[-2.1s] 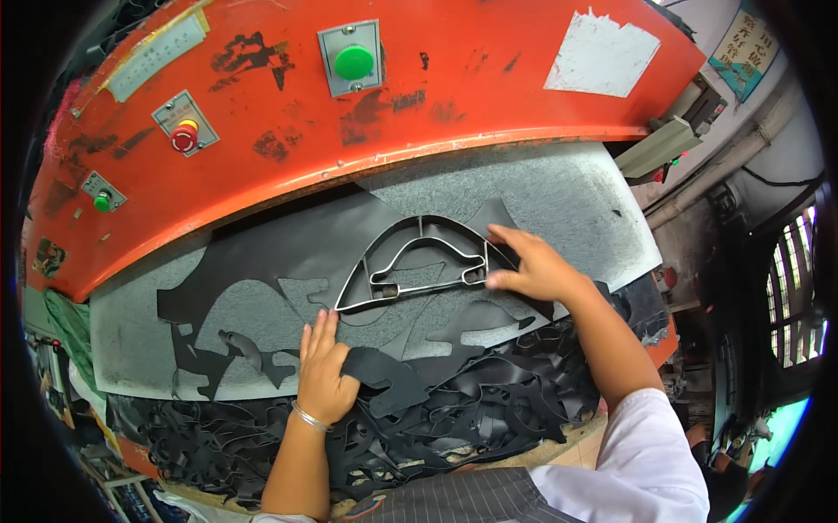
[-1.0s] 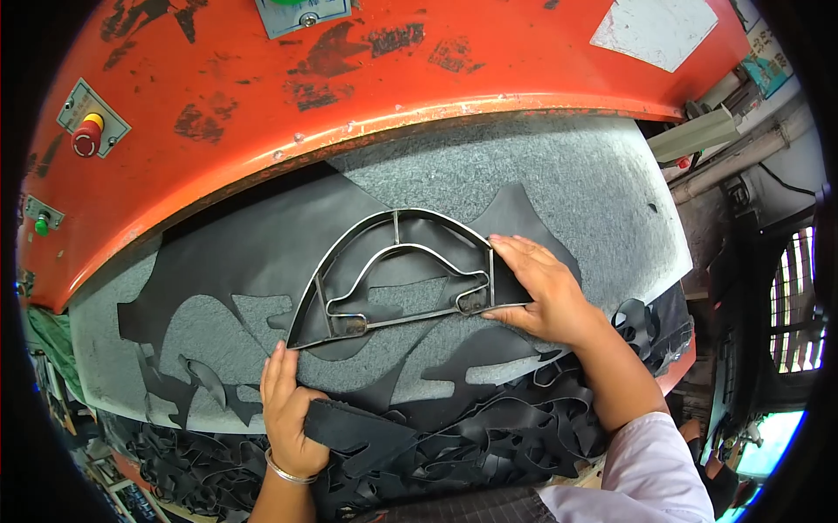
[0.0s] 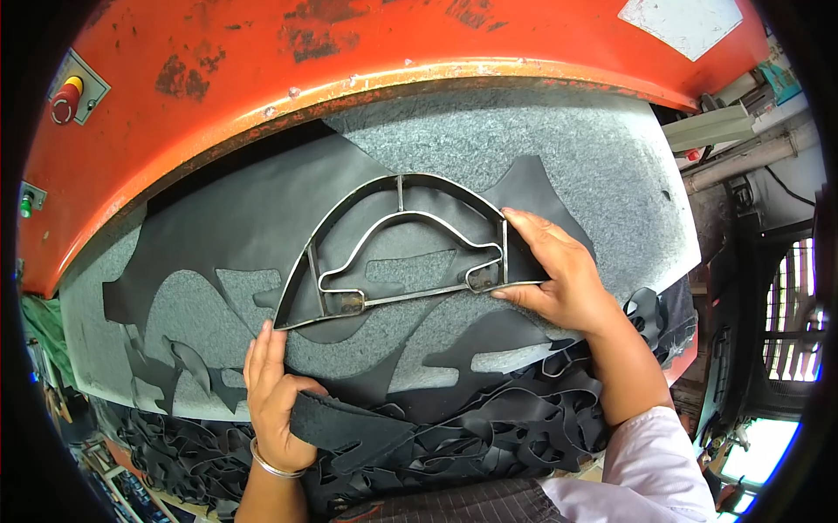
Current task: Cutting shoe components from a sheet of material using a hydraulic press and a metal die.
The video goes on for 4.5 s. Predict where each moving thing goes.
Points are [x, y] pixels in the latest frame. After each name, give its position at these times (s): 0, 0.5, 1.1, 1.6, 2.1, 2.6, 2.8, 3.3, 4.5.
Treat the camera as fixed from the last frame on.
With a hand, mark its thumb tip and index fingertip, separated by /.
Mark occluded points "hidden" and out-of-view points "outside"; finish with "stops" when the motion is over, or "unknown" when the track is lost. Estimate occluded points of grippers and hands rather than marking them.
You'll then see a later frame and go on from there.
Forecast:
black cut leather pieces: [348, 431] [347, 429] [354, 435] [368, 426] [359, 421] [358, 422] [359, 422] hidden [356, 420]
left hand: [329, 400]/[313, 392] [330, 398]/[307, 391] [339, 411]/[319, 393] [347, 411]/[334, 389] [344, 396]/[320, 384] [340, 395]/[316, 384] [337, 392]/[315, 383] unknown

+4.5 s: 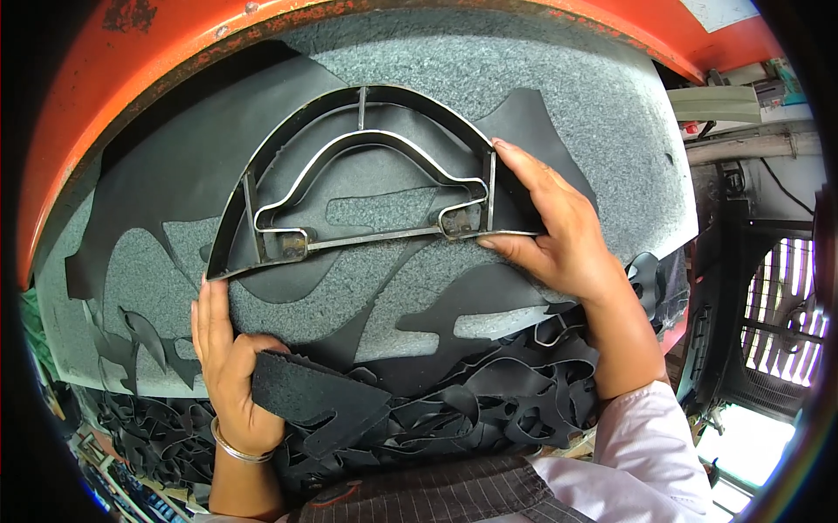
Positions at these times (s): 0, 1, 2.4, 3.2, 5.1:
large arched metal cutting die: [369, 175] [382, 196] hidden [356, 197] [401, 418]
black cut leather pieces: [318, 400] [343, 395] [352, 521] [360, 399] [400, 513]
sliding press table with grey cutting board: [364, 281] [364, 281] [273, 322] [284, 308] [284, 308]
left hand: [291, 360]/[264, 351] [292, 384]/[280, 354] [332, 518]/[340, 508] [299, 371]/[308, 313] outside

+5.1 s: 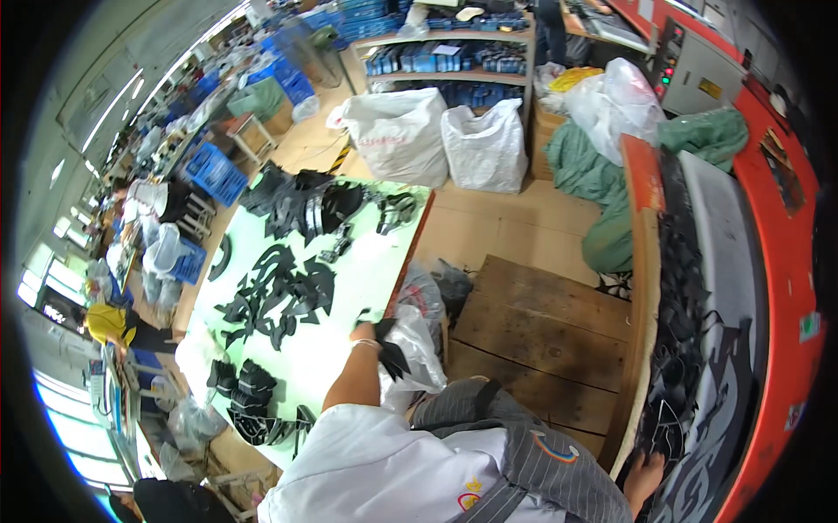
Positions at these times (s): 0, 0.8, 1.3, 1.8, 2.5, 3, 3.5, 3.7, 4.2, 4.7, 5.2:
large arched metal cutting die: [665, 429] [678, 364] stops
small oval metal cutting die: hidden hidden hidden [703, 508] [704, 482] hidden hidden hidden [711, 474] [718, 484] [716, 475]
sliding press table with grey cutting board: [717, 353] [717, 353] [717, 353] [717, 353] [717, 353] [717, 353] [717, 353] [697, 390] [704, 400] [711, 407] [727, 405]
left hand: [377, 335]/[365, 319] [629, 247]/[635, 234] [683, 352]/[693, 342] [683, 346]/[689, 340] [685, 345]/[688, 340] [732, 260]/[727, 260] [707, 326]/[697, 322] [660, 393]/[661, 388] [655, 390]/[658, 386] [656, 386]/[659, 382] [660, 383]/[662, 382]
right hand: [643, 454]/[649, 459] [668, 383]/[678, 379] [672, 489]/[676, 489] [693, 510]/[689, 519] [685, 487]/[696, 491] [720, 461]/[728, 471] [694, 440]/[690, 448] [654, 445]/[647, 454] [709, 466]/[698, 483] [707, 481]/[717, 482] [702, 475]/[713, 474]

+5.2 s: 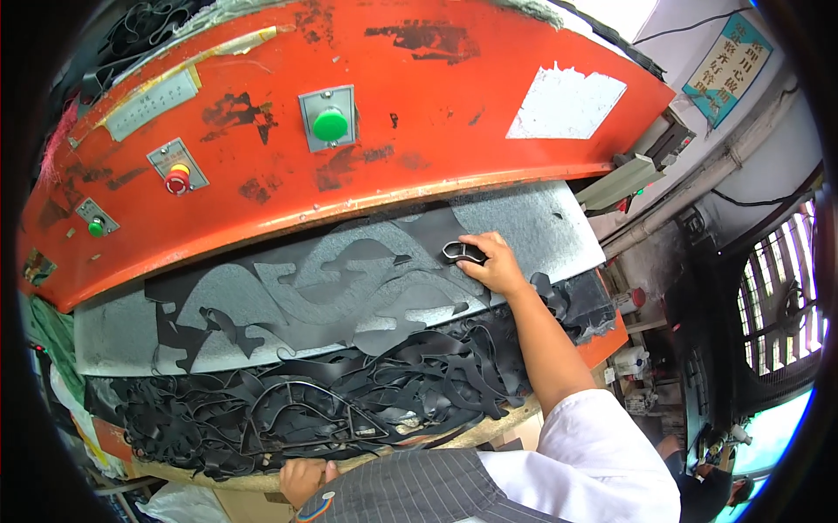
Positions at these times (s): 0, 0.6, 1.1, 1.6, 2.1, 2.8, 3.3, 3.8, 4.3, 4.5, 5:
small oval metal cutting die: [463, 252] [449, 271] [455, 260] [458, 253] [457, 250] [458, 253] [458, 257] [459, 261] [459, 265] [462, 267] [446, 251]
sliding press table with grey cutting board: [340, 310] [296, 341] [326, 339] [335, 315] [337, 312] [337, 312] [337, 312] [324, 313] [329, 310] [332, 312] [327, 319]
left hand: [328, 467]/[326, 469] [84, 279]/[95, 288] [359, 478]/[353, 473] [353, 470]/[350, 465] [351, 469]/[350, 466] [273, 435]/[273, 436] [87, 287]/[100, 300] [359, 480]/[352, 473] [358, 474]/[352, 471] stops
right hand: [461, 266]/[462, 239] [316, 207]/[339, 202] [411, 368]/[419, 359] [456, 269]/[466, 244] [460, 266]/[452, 241] [467, 261]/[472, 217] [331, 224]/[353, 207] [425, 477]/[426, 447] [458, 293]/[464, 264] [463, 275]/[465, 249] [447, 268]/[438, 237]

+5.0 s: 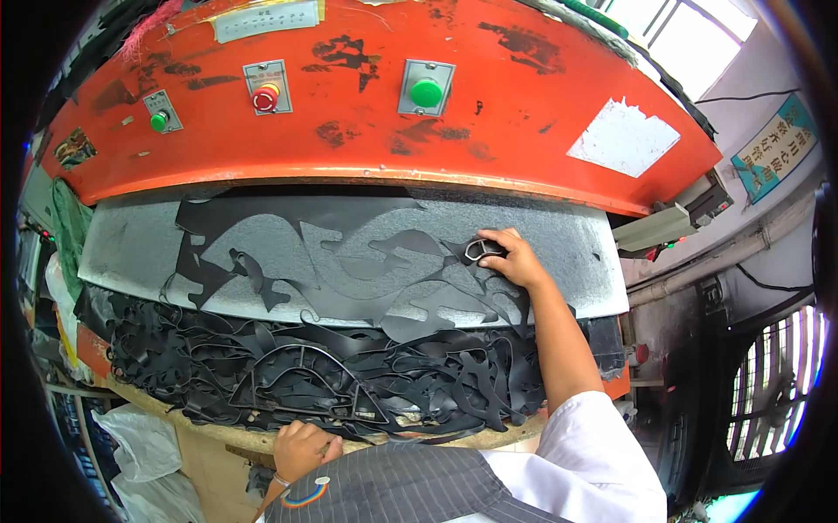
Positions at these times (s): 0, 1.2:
sliding press table with grey cutting board: [350, 285] [320, 295]
right hand: [480, 266]/[480, 235] [471, 308]/[479, 303]

